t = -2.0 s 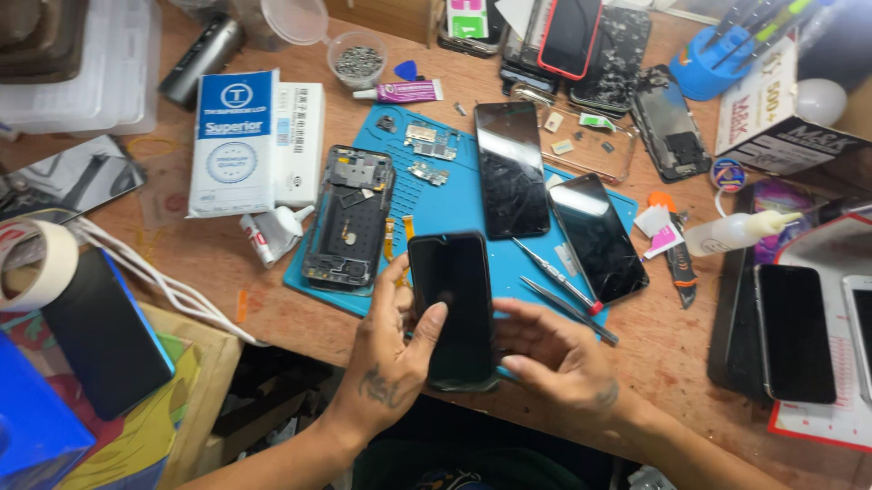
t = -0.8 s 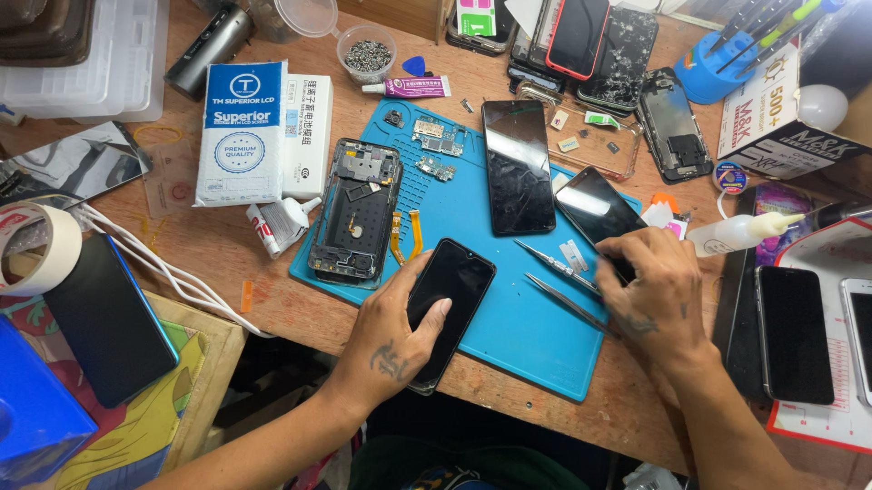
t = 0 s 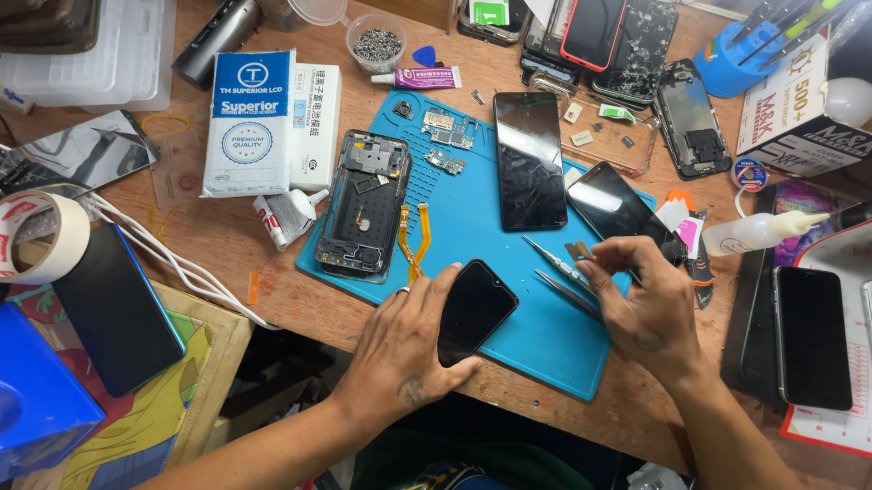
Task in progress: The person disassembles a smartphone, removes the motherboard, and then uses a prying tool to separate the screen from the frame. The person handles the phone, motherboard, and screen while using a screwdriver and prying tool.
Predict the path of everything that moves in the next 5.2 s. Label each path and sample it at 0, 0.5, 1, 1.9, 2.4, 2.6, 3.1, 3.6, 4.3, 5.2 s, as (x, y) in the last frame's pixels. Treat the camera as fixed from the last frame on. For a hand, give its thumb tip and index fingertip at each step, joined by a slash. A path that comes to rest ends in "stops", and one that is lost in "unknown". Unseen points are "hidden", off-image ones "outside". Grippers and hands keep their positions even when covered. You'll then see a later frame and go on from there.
smartphone body with silver inner frame: (461, 324) (464, 328) (464, 330) (465, 332) (466, 336) (466, 336) (466, 337) (468, 341) stops
phone screen with copper-colored back: (463, 321) (467, 325) (467, 327) (468, 330) (469, 333) (468, 334) (469, 334) (471, 338) (472, 345) (469, 345)
small steel razor blade: (579, 253) (523, 291) (517, 293) (518, 296) (522, 303) (523, 304) (519, 301) (523, 302) (532, 318) (529, 320)
left hand: (476, 371)/(453, 264) (473, 369)/(455, 267) (474, 372)/(459, 271) (475, 372)/(463, 271) (475, 375)/(469, 267) (476, 379)/(470, 268) (476, 379)/(472, 273) (475, 383)/(475, 273) (468, 388)/(482, 277) (470, 387)/(485, 279)
right hand: (581, 270)/(596, 255) (533, 307)/(537, 290) (529, 304)/(533, 289) (531, 315)/(531, 303) (539, 315)/(536, 308) (540, 317)/(535, 309) (529, 312)/(530, 293) (537, 312)/(533, 295) (549, 328)/(539, 304) (546, 326)/(533, 304)

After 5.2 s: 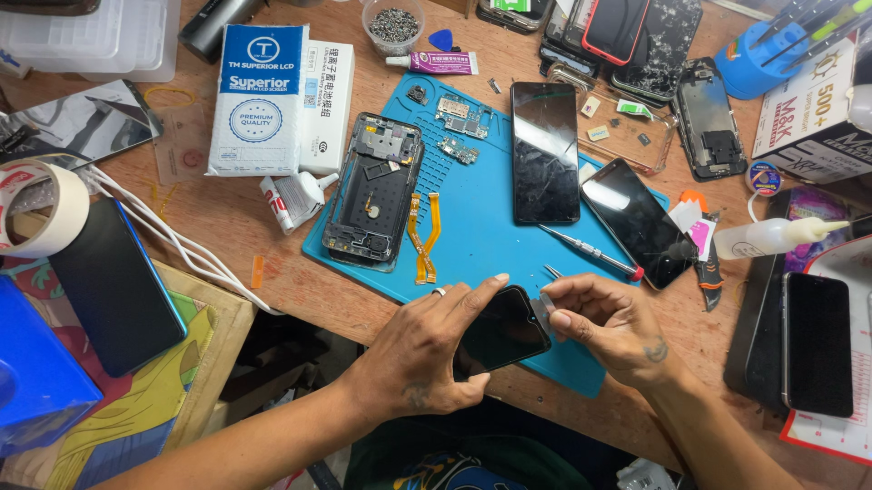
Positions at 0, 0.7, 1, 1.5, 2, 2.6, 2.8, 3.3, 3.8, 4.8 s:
smartphone body with silver inner frame: (480, 338) (473, 336) (468, 340) (467, 320) (472, 323) (465, 333) (468, 333) stops
phone screen with copper-colored back: (482, 336) (476, 335) (471, 338) (469, 320) (474, 324) (468, 332) (471, 332) (473, 331) stops
left hand: (481, 378)/(501, 270) (493, 377)/(493, 276) (487, 385)/(500, 286) (489, 366)/(508, 273) (493, 362)/(510, 267) (487, 367)/(504, 275) (489, 371)/(506, 278) (492, 370)/(514, 281) stops
right hand: (558, 320)/(545, 298) (553, 321)/(542, 290) (564, 330)/(550, 306) (568, 326)/(555, 299) (561, 327)/(560, 293) (544, 319)/(549, 286) (553, 327)/(549, 289) (568, 328)/(555, 295) (555, 326)/(541, 295) (545, 324)/(534, 312)

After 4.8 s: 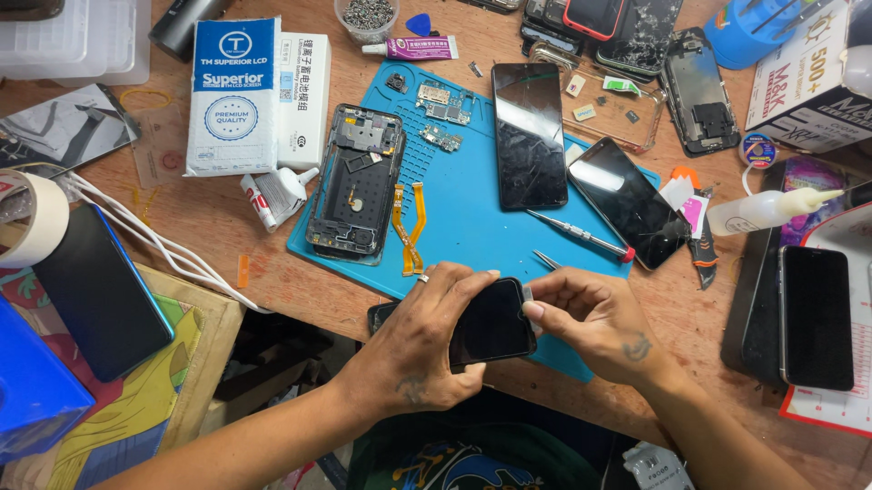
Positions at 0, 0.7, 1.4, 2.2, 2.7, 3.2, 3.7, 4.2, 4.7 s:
smartphone body with silver inner frame: (459, 325) (453, 324) (437, 303) (431, 305) (428, 306) (425, 303) (426, 302) (440, 305) (442, 300)
phone screen with copper-colored back: (463, 325) (460, 324) (444, 299) (437, 301) (435, 303) (432, 300) (432, 299) (445, 302) (446, 297)
small steel razor blade: (527, 295) (523, 298) (487, 270) (486, 271) (489, 272) (488, 269) (494, 272) (505, 271) (505, 263)
orange and black prying tool: (699, 231) (699, 231) (695, 235) (751, 273) (618, 288) (606, 283) (591, 274) (585, 284) (582, 293)
left hand: (478, 366)/(495, 272) (499, 371)/(487, 279) (495, 333)/(454, 252) (490, 333)/(448, 248) (492, 330)/(446, 244) (491, 328)/(446, 244) (487, 327)/(451, 240) (493, 343)/(467, 240) (497, 341)/(470, 239)
right hand: (533, 312)/(522, 299) (525, 313)/(514, 300) (703, 257)/(717, 245) (744, 308)/(766, 281) (564, 303)/(587, 272) (553, 296)/(573, 270) (544, 299)/(561, 274) (570, 302)/(557, 270) (577, 298)/(561, 276)

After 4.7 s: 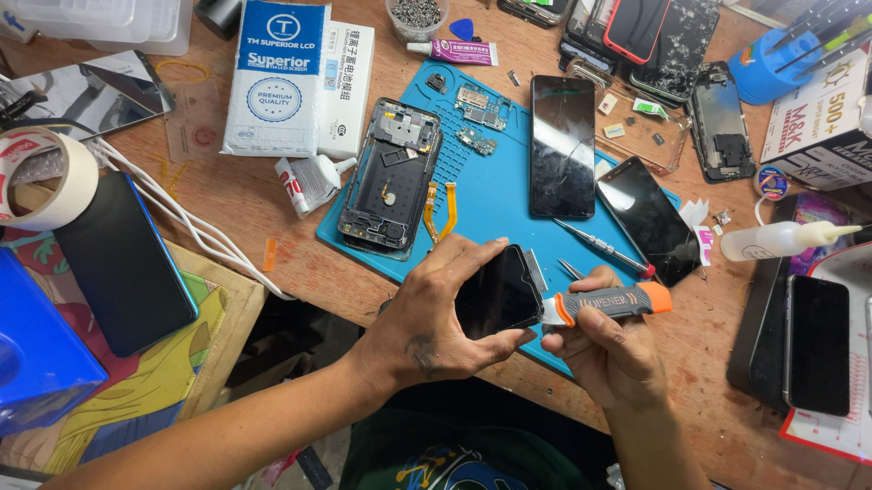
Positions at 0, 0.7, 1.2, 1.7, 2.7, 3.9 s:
smartphone body with silver inner frame: (471, 301) (481, 287) (487, 284) (485, 286) (489, 280) (527, 289)
phone screen with copper-colored back: (476, 298) (484, 285) (487, 279) (485, 282) (489, 276) (527, 288)
small steel razor blade: (537, 269) (527, 249) (521, 227) (518, 228) hidden hidden
orange and black prying tool: (606, 304) (610, 321) (605, 324) (596, 311) (611, 321) (660, 283)
left hand: (525, 345)/(502, 243) (521, 337)/(487, 221) (504, 316)/(477, 204) (510, 326)/(474, 210) (510, 322)/(479, 212) (532, 340)/(560, 225)
right hand: (596, 309)/(580, 286) (574, 314)/(584, 293) (560, 314)/(577, 295) (564, 307)/(569, 290) (591, 303)/(575, 301) (582, 317)/(577, 258)

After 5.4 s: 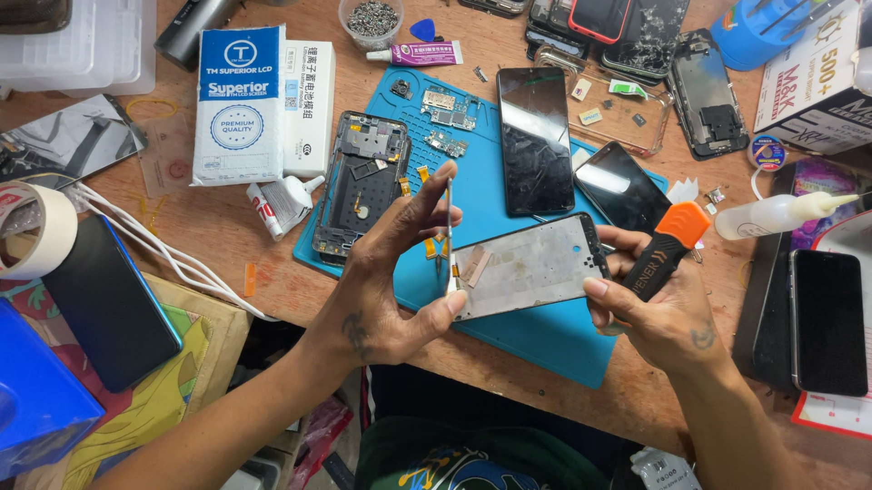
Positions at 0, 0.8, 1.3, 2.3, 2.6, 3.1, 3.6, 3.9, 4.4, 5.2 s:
smartphone body with silver inner frame: (526, 267) (487, 251) (448, 258) (464, 279) (469, 285) (473, 288) (492, 270) (526, 276) (535, 259) (520, 271)
phone screen with copper-colored back: (448, 234) (437, 269) (399, 251) (412, 270) (420, 268) (434, 272) (451, 274) (480, 275) (427, 258) (396, 227)
orange and black prying tool: (659, 256) (648, 312) (551, 336) (525, 343) (519, 366) (509, 394) (570, 316) (581, 290) (617, 249) (571, 254)
left hand: (454, 298)/(447, 165) (491, 319)/(462, 248) (458, 286)/(474, 266) (463, 308)/(483, 309) (464, 312)/(485, 309) (461, 311)/(481, 302) (511, 335)/(475, 282) (532, 343)/(486, 268) (450, 249)/(463, 243) (417, 231)/(414, 230)
right hand: (592, 285)/(591, 234) (587, 325)/(560, 277) (505, 324)/(506, 305) (486, 358)/(494, 340) (486, 366)/(489, 345) (487, 371)/(487, 354) (533, 322)/(520, 289) (552, 306)/(544, 282) (578, 256)/(566, 248) (547, 258)/(550, 228)

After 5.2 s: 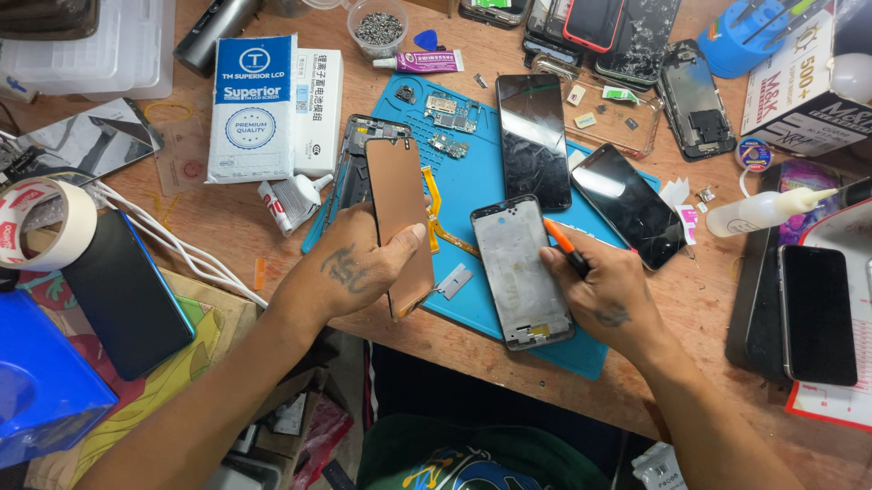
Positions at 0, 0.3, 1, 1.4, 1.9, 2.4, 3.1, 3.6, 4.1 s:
smartphone body with silver inner frame: (522, 272) (517, 275) (504, 275) stops
phone screen with copper-colored back: (401, 226) (403, 223) (389, 211) (345, 203) (333, 203) (325, 215) (80, 363) outside hidden
orange and black prying tool: (570, 252) (546, 261) (446, 293) (621, 285) (741, 272) (740, 291) (689, 306) (693, 303) (697, 299)
left hand: (420, 229)/(417, 230) (423, 230)/(405, 225) (401, 220)/(389, 207) (357, 207)/(358, 171) (346, 207)/(340, 161) (333, 218)/(305, 135) (64, 377)/outside outside outside
right hand: (547, 255)/(549, 228) (547, 270)/(534, 233) (473, 302)/(449, 278) (601, 297)/(599, 275) (715, 282)/(731, 253) (712, 305)/(743, 274) (676, 296)/(706, 279) unknown

